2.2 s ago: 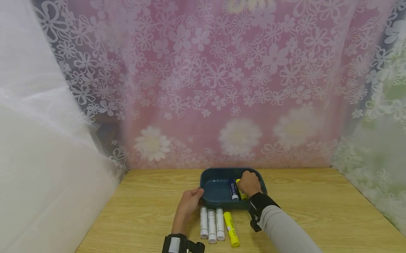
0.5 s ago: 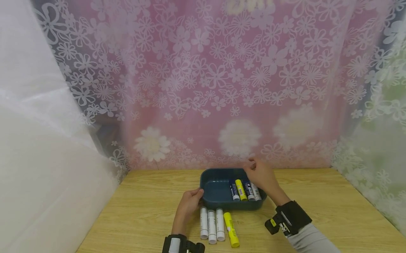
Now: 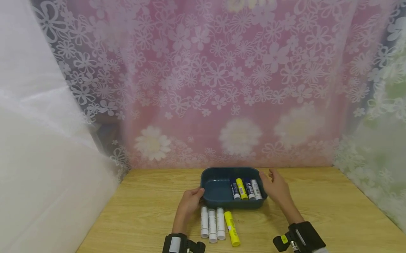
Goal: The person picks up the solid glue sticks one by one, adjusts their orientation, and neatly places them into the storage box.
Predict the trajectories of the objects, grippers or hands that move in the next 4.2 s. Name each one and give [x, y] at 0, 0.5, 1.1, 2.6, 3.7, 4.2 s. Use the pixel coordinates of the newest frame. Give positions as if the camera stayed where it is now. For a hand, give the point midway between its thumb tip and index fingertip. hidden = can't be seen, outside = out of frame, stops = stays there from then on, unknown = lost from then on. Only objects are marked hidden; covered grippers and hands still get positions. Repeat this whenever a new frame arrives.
right hand: [267, 169] [265, 183] [268, 186] stops

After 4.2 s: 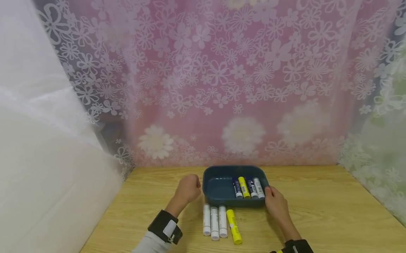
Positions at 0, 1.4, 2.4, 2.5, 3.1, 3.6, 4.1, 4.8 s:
white glue stick: [207, 220] [207, 221] [203, 219] [203, 219] [202, 219] [202, 218] [202, 218] [199, 217]
left hand: [201, 189] [210, 214] unknown

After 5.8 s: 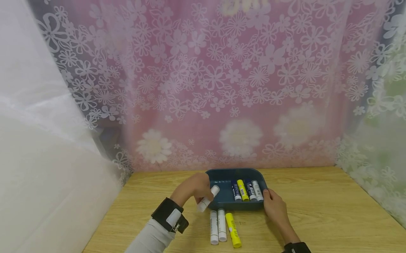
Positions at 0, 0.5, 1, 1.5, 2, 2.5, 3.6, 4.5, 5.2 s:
white glue stick: [209, 198] [220, 183] [225, 175] [226, 182] [227, 187] [227, 189] [231, 190] stops
left hand: [212, 199] [224, 183] [229, 173] [229, 179] [229, 183] [229, 185] [233, 188] stops

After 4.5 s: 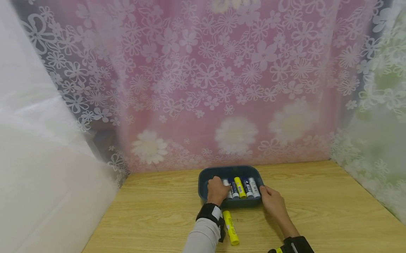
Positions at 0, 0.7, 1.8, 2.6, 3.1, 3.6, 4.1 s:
left hand: [229, 186] [228, 185] [225, 183] [221, 174] [217, 191] [212, 204] [213, 214]

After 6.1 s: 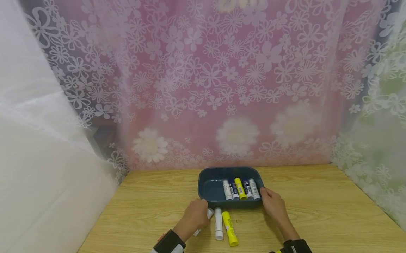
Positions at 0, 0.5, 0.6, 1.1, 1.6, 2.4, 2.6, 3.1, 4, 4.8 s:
white glue stick: [203, 223] [203, 221] [203, 221] [202, 222] [202, 222] [202, 219] [203, 217] [211, 203] [217, 177] [221, 181]
left hand: [207, 216] [206, 216] [206, 217] [206, 218] [205, 218] [204, 215] [206, 214] [214, 203] [223, 175] [224, 176]

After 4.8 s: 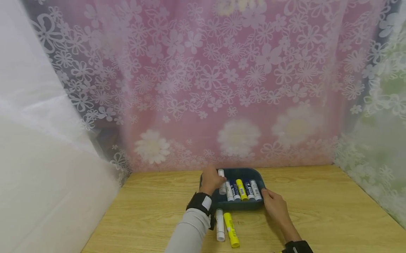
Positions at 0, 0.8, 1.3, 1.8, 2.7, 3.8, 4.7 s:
white glue stick: [222, 182] [225, 189] stops
left hand: [225, 177] [226, 185] [226, 187] [225, 187] [225, 188] stops

